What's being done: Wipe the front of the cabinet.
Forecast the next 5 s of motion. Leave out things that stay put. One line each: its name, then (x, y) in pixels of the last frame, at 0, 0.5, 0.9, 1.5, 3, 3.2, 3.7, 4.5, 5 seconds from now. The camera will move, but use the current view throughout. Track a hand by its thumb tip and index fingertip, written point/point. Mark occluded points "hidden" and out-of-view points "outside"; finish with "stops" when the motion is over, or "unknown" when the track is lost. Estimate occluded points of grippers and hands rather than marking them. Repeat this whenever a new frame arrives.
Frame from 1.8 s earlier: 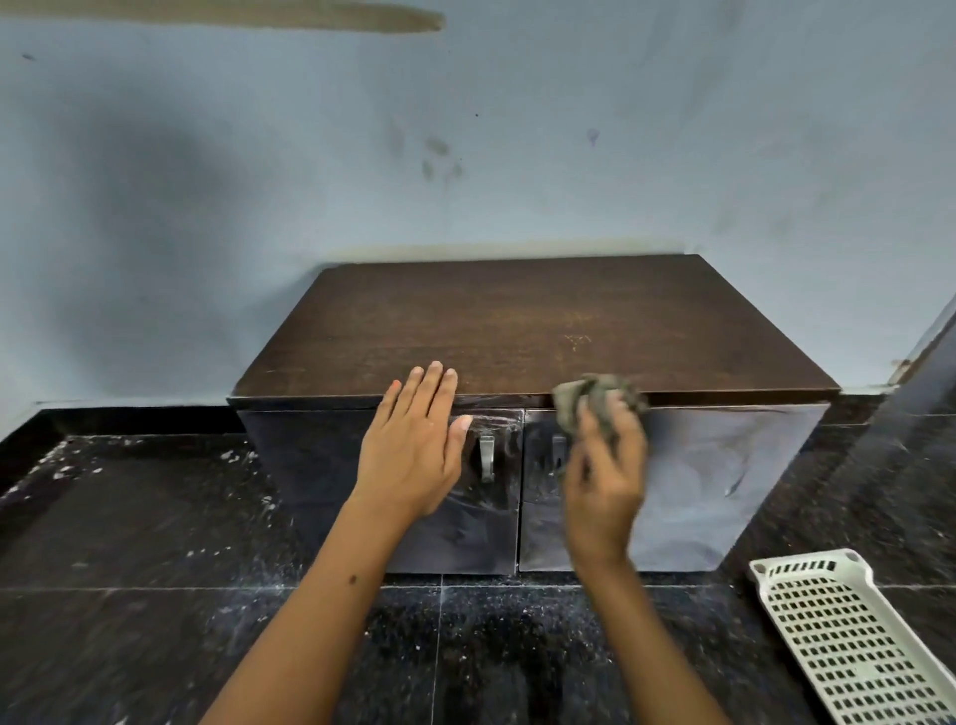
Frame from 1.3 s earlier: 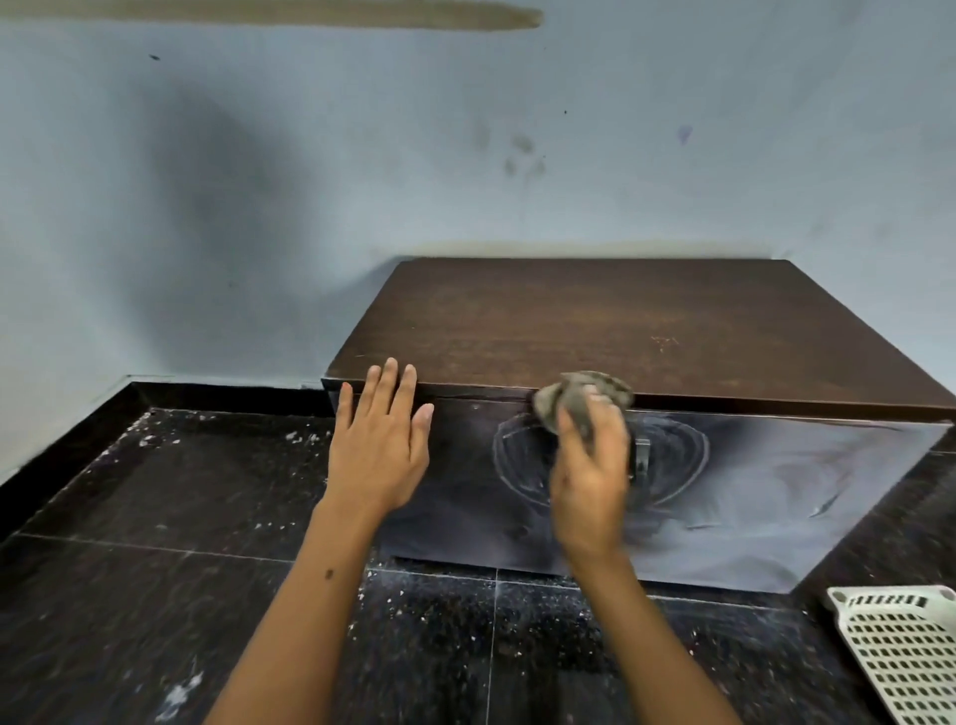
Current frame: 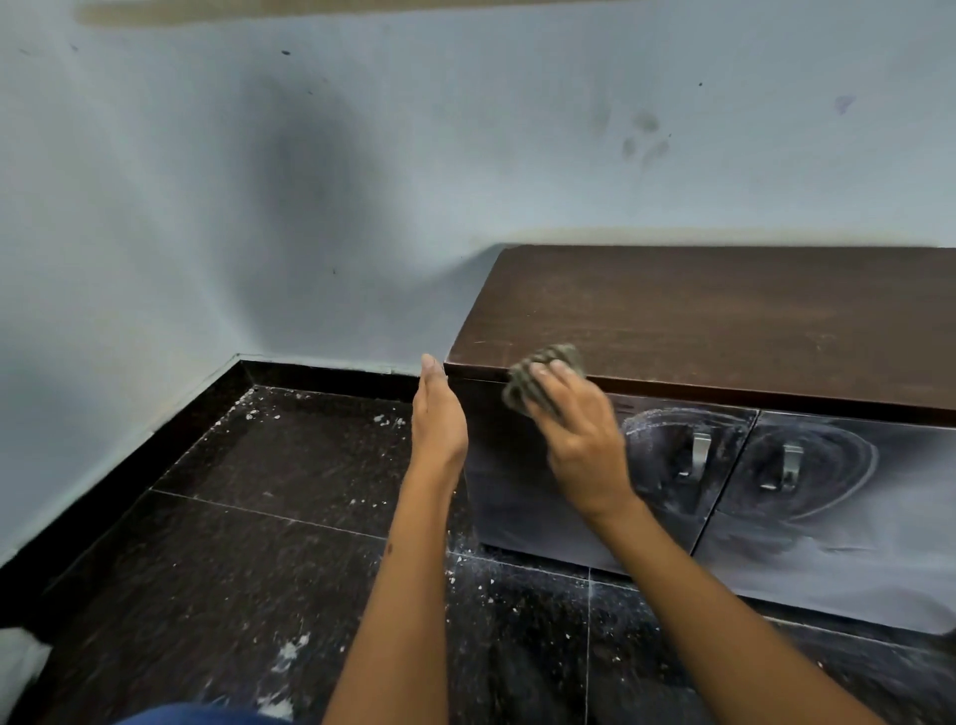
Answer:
gray-green cleaning cloth: (541, 377) (601, 373) (950, 420) (878, 455) (843, 486) (831, 463) (838, 457) (715, 515) (753, 436)
left hand: (425, 357)/(433, 357) (523, 335)/(501, 313) (743, 361)/(708, 318) (722, 350)/(687, 318) (751, 332)/(720, 307) stops
right hand: (540, 406)/(530, 382) (602, 407)/(584, 385) (937, 451)/(937, 420) (843, 476)/(859, 448) (816, 507)/(844, 470) (800, 477)/(836, 440) (804, 479)/(860, 440) (701, 548)/(732, 495) (728, 446)/(770, 419)

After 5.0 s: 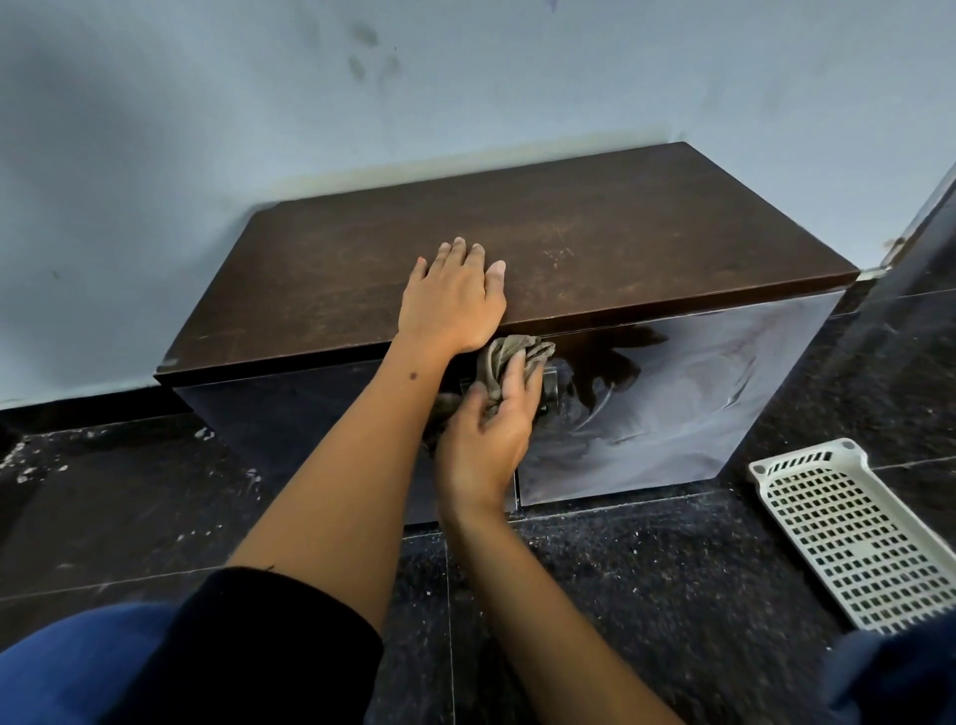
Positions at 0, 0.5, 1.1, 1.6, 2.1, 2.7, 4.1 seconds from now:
gray-green cleaning cloth: (505, 371) (489, 394) (543, 359) (559, 407) (597, 396) (628, 410) (503, 451)
left hand: (493, 263)/(474, 242) (493, 261)/(476, 241) (495, 263)/(478, 244) (496, 260)/(479, 244) (496, 261)/(480, 243) (503, 263)/(480, 244) (549, 265)/(524, 239)
right hand: (482, 388)/(519, 349) (480, 395)/(512, 364) (552, 391)/(562, 337) (580, 397)/(571, 374) (616, 394)/(604, 363) (635, 410)/(651, 388) (508, 442)/(518, 421)

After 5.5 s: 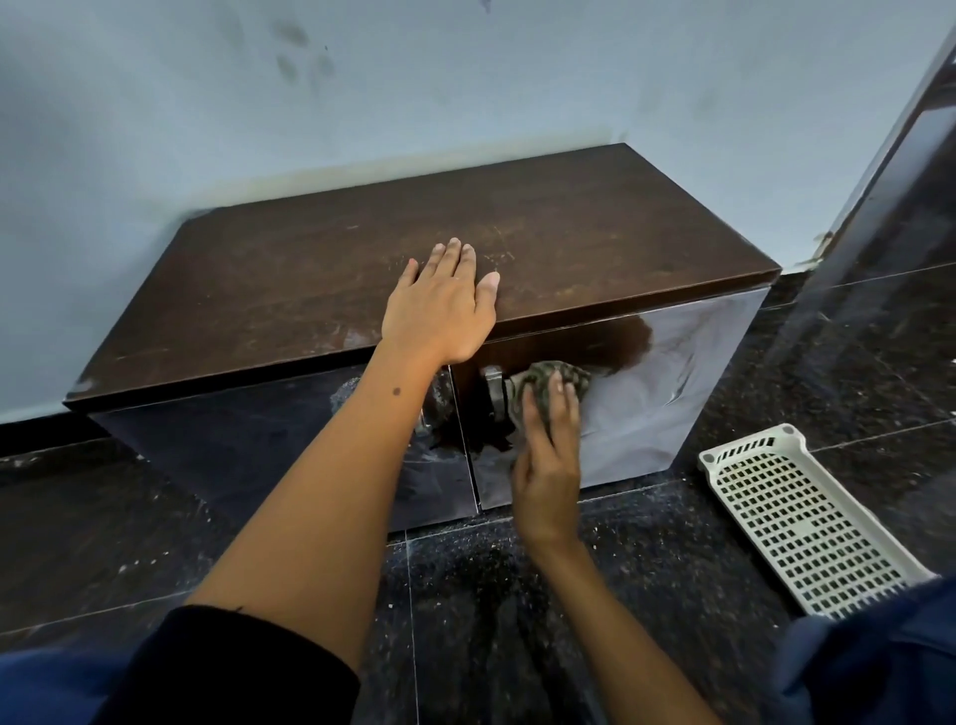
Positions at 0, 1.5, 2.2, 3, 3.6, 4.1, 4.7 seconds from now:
gray-green cleaning cloth: (545, 389) (605, 388) (602, 324) (672, 336) (728, 325) (742, 312) (639, 361)
left hand: (488, 274)/(466, 243) (491, 276)/(463, 245) (527, 266)/(497, 235) stops
right hand: (531, 435)/(535, 382) (573, 404)/(617, 360) (555, 359)/(577, 315) (641, 377)/(675, 319) (687, 364)/(736, 310) (700, 351)/(751, 298) (602, 399)/(649, 340)

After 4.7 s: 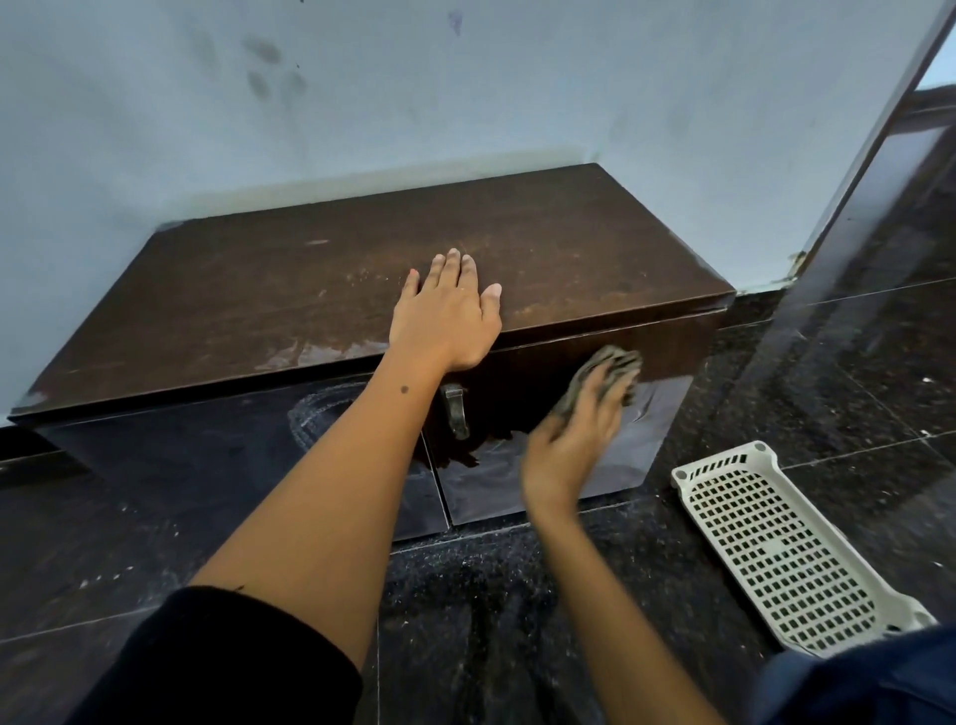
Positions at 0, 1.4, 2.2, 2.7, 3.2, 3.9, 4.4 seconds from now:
gray-green cleaning cloth: (600, 380) (609, 430) (641, 404) (656, 384) (648, 381) (621, 359) (572, 381)
right hand: (564, 417)/(609, 359) (594, 443)/(645, 410) (617, 430)/(673, 383) (615, 420)/(677, 373) (597, 424)/(661, 370) (580, 417)/(623, 345) (529, 430)/(573, 364)

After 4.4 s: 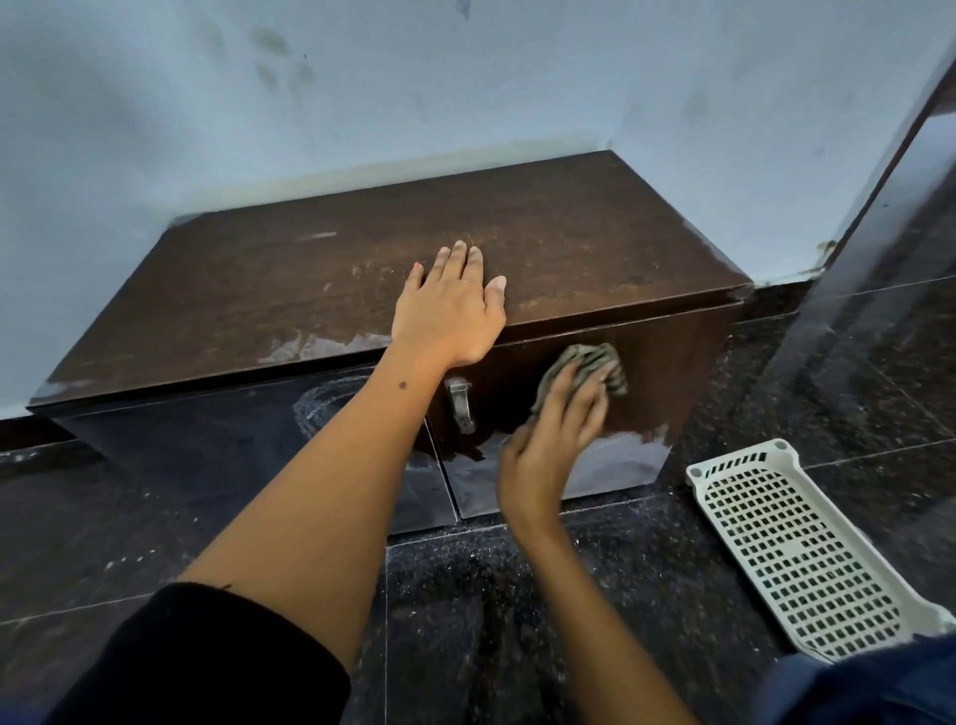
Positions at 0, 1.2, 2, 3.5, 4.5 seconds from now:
gray-green cleaning cloth: (580, 377) (575, 423) (599, 461) (633, 461) (614, 465)
right hand: (535, 426)/(581, 359) (558, 413)/(607, 404) (608, 452)/(640, 443) (626, 464)/(662, 453) (605, 475)/(643, 459)

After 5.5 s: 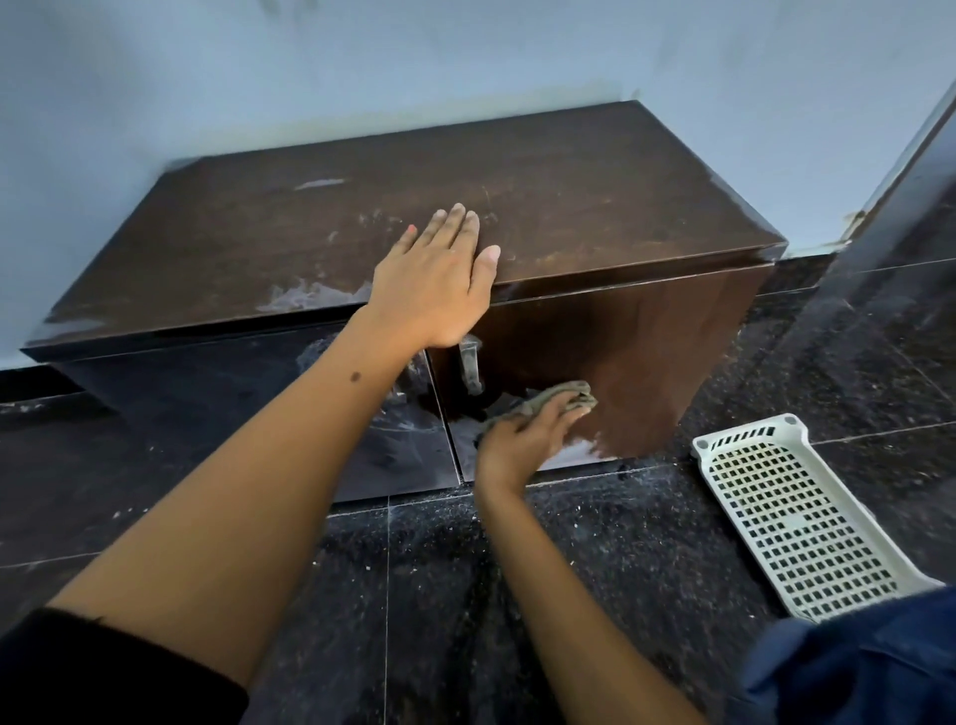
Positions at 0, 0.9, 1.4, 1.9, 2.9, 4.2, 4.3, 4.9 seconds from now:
gray-green cleaning cloth: (541, 407) (517, 415) (494, 398) (525, 344) (336, 294) (555, 259) (579, 259) (534, 390)
left hand: (491, 248)/(473, 209) (392, 242)/(379, 205) (393, 241)/(379, 204) (392, 241)/(378, 204) (265, 177)/(275, 186) (386, 241)/(370, 214) (398, 254)/(377, 220) (461, 302)/(404, 223)
right hand: (521, 419)/(569, 391) (501, 425)/(546, 388) (473, 412)/(517, 367) (488, 392)/(528, 319) (286, 316)/(281, 291) (529, 282)/(529, 226) (557, 309)/(556, 231) (514, 411)/(566, 370)

